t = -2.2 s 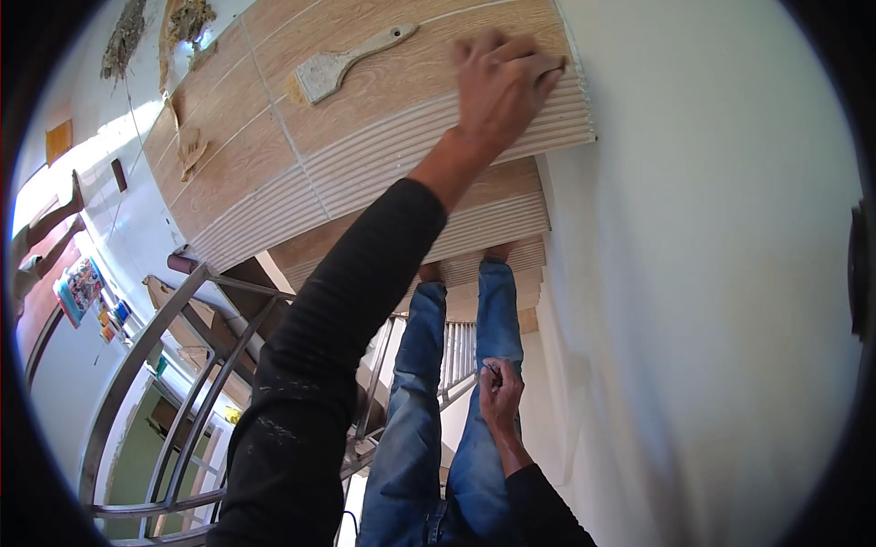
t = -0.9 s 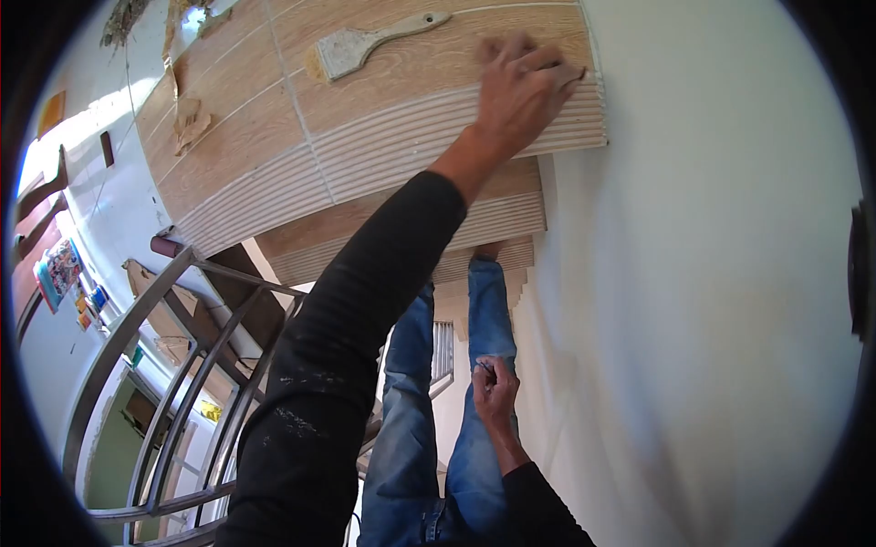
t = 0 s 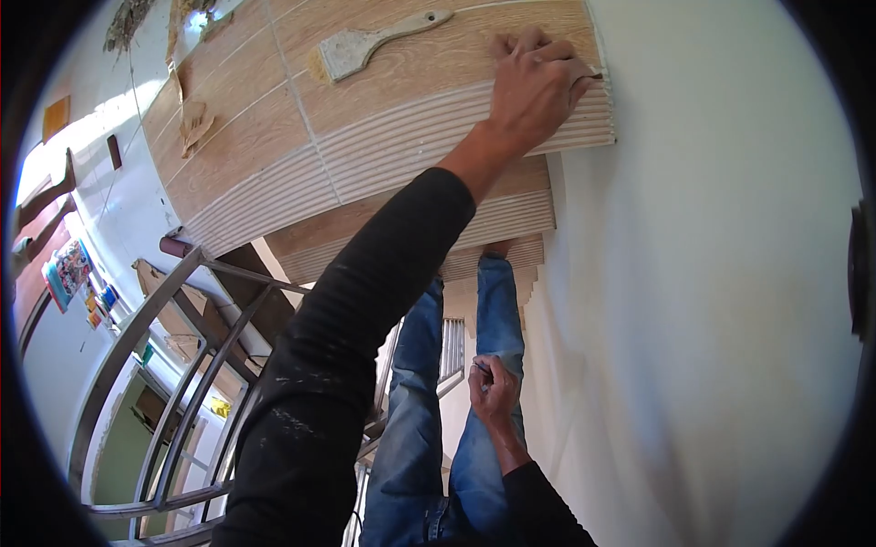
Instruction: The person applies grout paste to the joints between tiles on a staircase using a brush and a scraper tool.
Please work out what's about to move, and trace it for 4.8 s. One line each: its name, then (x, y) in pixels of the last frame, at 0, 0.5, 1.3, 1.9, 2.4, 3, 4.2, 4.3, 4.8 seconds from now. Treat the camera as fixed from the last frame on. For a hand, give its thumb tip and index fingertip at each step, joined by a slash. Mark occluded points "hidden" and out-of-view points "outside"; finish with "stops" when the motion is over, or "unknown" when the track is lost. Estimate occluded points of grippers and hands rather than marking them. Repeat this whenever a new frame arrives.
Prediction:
pale wooden paintbrush: (372, 42) (372, 42) (372, 42) (372, 42) (433, 22) (384, 92) (270, 189) (261, 155) (281, 141)
thin dark bent stick: (593, 77) (505, 95) hidden hidden hidden hidden hidden hidden hidden
small folded reddish sandpaper: (485, 371) (492, 371) (477, 320) (309, 293) (207, 187) stops
left hand: (588, 81)/(584, 74) (500, 99)/(497, 94) (393, 255)/(395, 252) (314, 280)/(328, 285) (202, 179)/(205, 186) stops
right hand: (473, 366)/(477, 363) (483, 366)/(487, 360) (475, 333)/(478, 310) (377, 58)/(356, 24) (393, 22)/outside (327, 105)/(331, 84) (229, 209)/(229, 203) (219, 181)/(223, 174) (241, 161)/(240, 155)

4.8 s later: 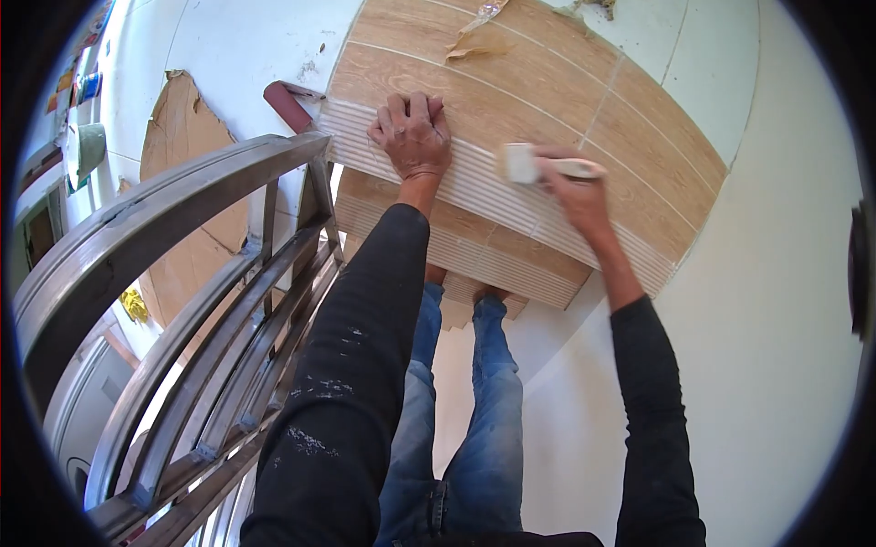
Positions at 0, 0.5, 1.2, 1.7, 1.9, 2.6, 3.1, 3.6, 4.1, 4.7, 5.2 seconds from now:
pale wooden paintbrush: (545, 165) (612, 140) (576, 34) (476, 26) (522, 12) (656, 19) (712, 82) (693, 67) (676, 125) (670, 125) (668, 125)
small folded reddish sandpaper: (434, 108) (436, 108) (438, 109) (439, 106) (440, 108) (438, 107) (437, 108) (436, 112) (491, 95) (616, 59) (620, 69)
crumpled strip of brown tape: (483, 19) (483, 19) (483, 19) outside outside outside outside stops
clump of grey-brown debris: (595, 5) (595, 5) (595, 5) (595, 5) (595, 5) outside outside outside hidden hidden hidden
left hand: (435, 102)/(428, 104) (438, 102)/(429, 104) (436, 97)/(427, 100) (439, 100)/(430, 102) (437, 100)/(429, 101) (439, 101)/(430, 103) (439, 100)/(430, 103) (441, 106)/(430, 106) (493, 102)/(486, 87) (616, 67)/(606, 51) (614, 91)/(614, 67)
right hand: (542, 164)/(537, 154) (606, 131)/(602, 122) (569, 24)/(560, 19) (469, 14)/(460, 10) outside (651, 11)/(645, 7) (707, 63)/(705, 68) (688, 52)/(691, 43) (671, 124)/(676, 110) stops

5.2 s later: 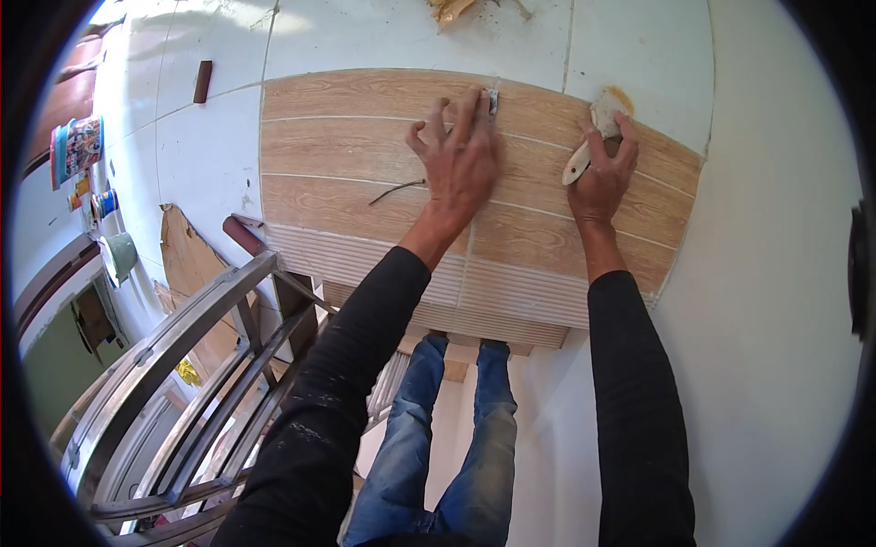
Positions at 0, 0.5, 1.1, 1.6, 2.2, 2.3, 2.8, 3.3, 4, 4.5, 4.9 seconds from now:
small folded reddish sandpaper: (489, 104) (493, 91) (496, 101) (515, 89) (444, 116) (418, 93) (477, 82) (505, 145) (489, 118) (494, 193) (490, 154)
left hand: (490, 134)/(481, 105) (523, 141)/(491, 81) (512, 160)/(498, 89) (496, 145)/(519, 86) (482, 172)/(447, 106) (470, 140)/(414, 87) (531, 152)/(492, 82) (530, 210)/(504, 136) (516, 167)/(485, 109) (523, 244)/(488, 185) (526, 206)/(486, 145)

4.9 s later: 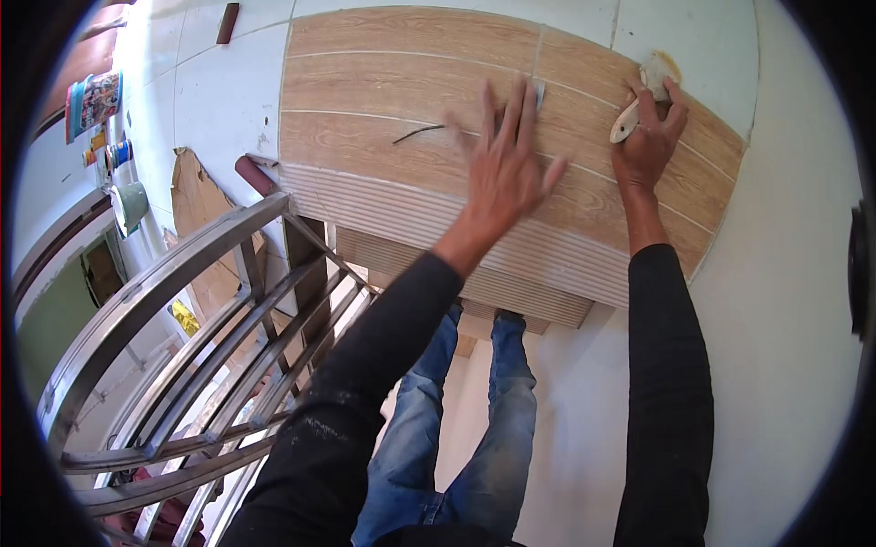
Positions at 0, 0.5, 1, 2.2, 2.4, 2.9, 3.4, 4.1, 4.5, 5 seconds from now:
pale wooden paintbrush: (647, 94) (646, 95) (643, 129) (541, 70) (577, 87) (534, 104) (450, 192) (419, 191) (412, 206) (409, 197)
thin dark bent stick: (420, 130) (467, 79) hidden hidden hidden hidden hidden hidden hidden hidden
small folded reddish sandpaper: (534, 97) (549, 41) (435, 68) (415, 64) (423, 68) (421, 72) (342, 287) (434, 411) stops
left hand: (568, 158)/(530, 87) (588, 95)/(548, 33) (435, 86)/(434, 55) (410, 87)/(408, 58) (412, 88)/(412, 68) (411, 89)/(408, 76) (341, 295)/(346, 283) (430, 413)/(438, 413) (424, 410)/(431, 412) (437, 411)/(439, 411)
right hand: (631, 98)/(630, 83) (632, 98)/(629, 82) (627, 124)/(628, 105) (543, 82)/(525, 76) (580, 105)/(565, 90) (530, 109)/(516, 100) (439, 190)/(437, 175) (412, 197)/(407, 186) (413, 216)/(402, 207) (406, 202)/(398, 193)

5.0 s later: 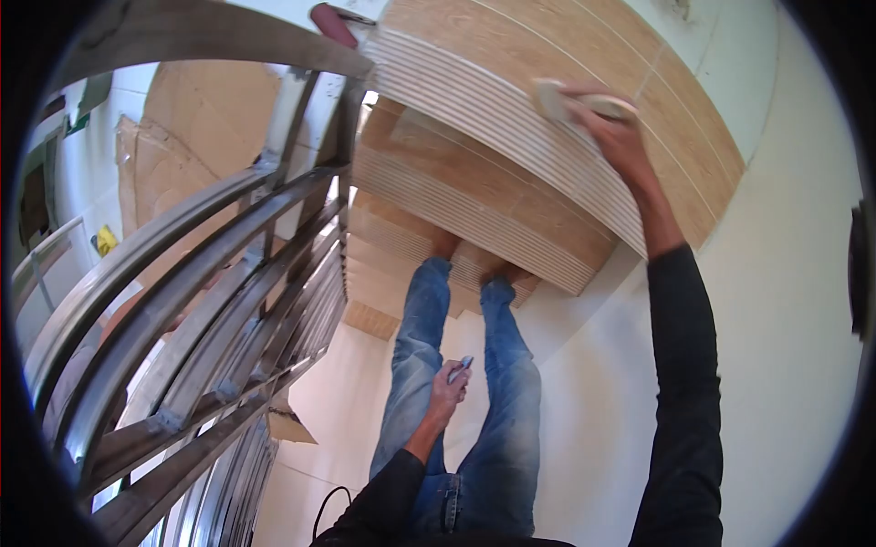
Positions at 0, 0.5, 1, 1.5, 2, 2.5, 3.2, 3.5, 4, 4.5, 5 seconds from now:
pale wooden paintbrush: (580, 104) (462, 82) (512, 21) outside outside outside outside (575, 5) (620, 26) (636, 244) (550, 283)
small folded reddish sandpaper: (460, 369) (460, 367) (459, 367) (459, 365) (460, 364) (460, 364) (457, 316) (459, 268) (460, 330) (471, 341) (415, 383)
thick reddish sandpaper roll: (333, 26) (333, 26) (333, 26) (319, 9) outside outside outside outside outside hidden hidden
left hand: (469, 369)/(468, 371) (466, 366)/(468, 373) (463, 362)/(468, 373) (462, 362)/(466, 371) (463, 361)/(468, 370) (464, 361)/(469, 370) (458, 314)/(465, 314) (474, 270)/(471, 270) (459, 317)/(468, 305) (470, 328)/(483, 320) (408, 377)/(427, 366)
right hand: (576, 107)/(567, 97) (457, 86)/(453, 79) (500, 23)/(496, 14) outside outside outside outside outside (646, 32)/(630, 17) (649, 224)/(655, 196) (561, 279)/(552, 269)

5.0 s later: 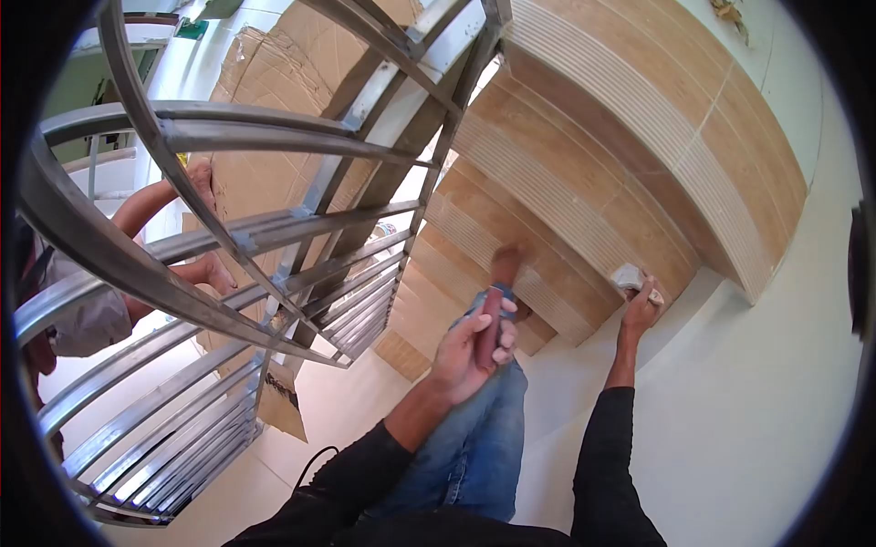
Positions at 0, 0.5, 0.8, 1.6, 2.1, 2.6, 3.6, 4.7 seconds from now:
pale wooden paintbrush: (638, 283) (645, 248) (642, 245) (636, 276) (540, 275) (506, 287) (522, 273) (581, 307)
small folded reddish sandpaper: (489, 328) (457, 352) (452, 350) (447, 360) (424, 369) (415, 363) (412, 356) hidden
left hand: (484, 315)/(510, 309) (458, 347)/(466, 349) (455, 343)/(464, 344) (449, 357)/(460, 357) (427, 369)/(425, 367) (416, 364)/(414, 362) (413, 358)/(411, 357) (492, 293)/(498, 289)
right hand: (652, 276)/(641, 269) (633, 248)/(640, 236) (631, 247)/(638, 234) (632, 274)/(641, 264) (538, 275)/(542, 269) (509, 284)/(510, 277) (525, 274)/(527, 268) (576, 307)/(581, 295)

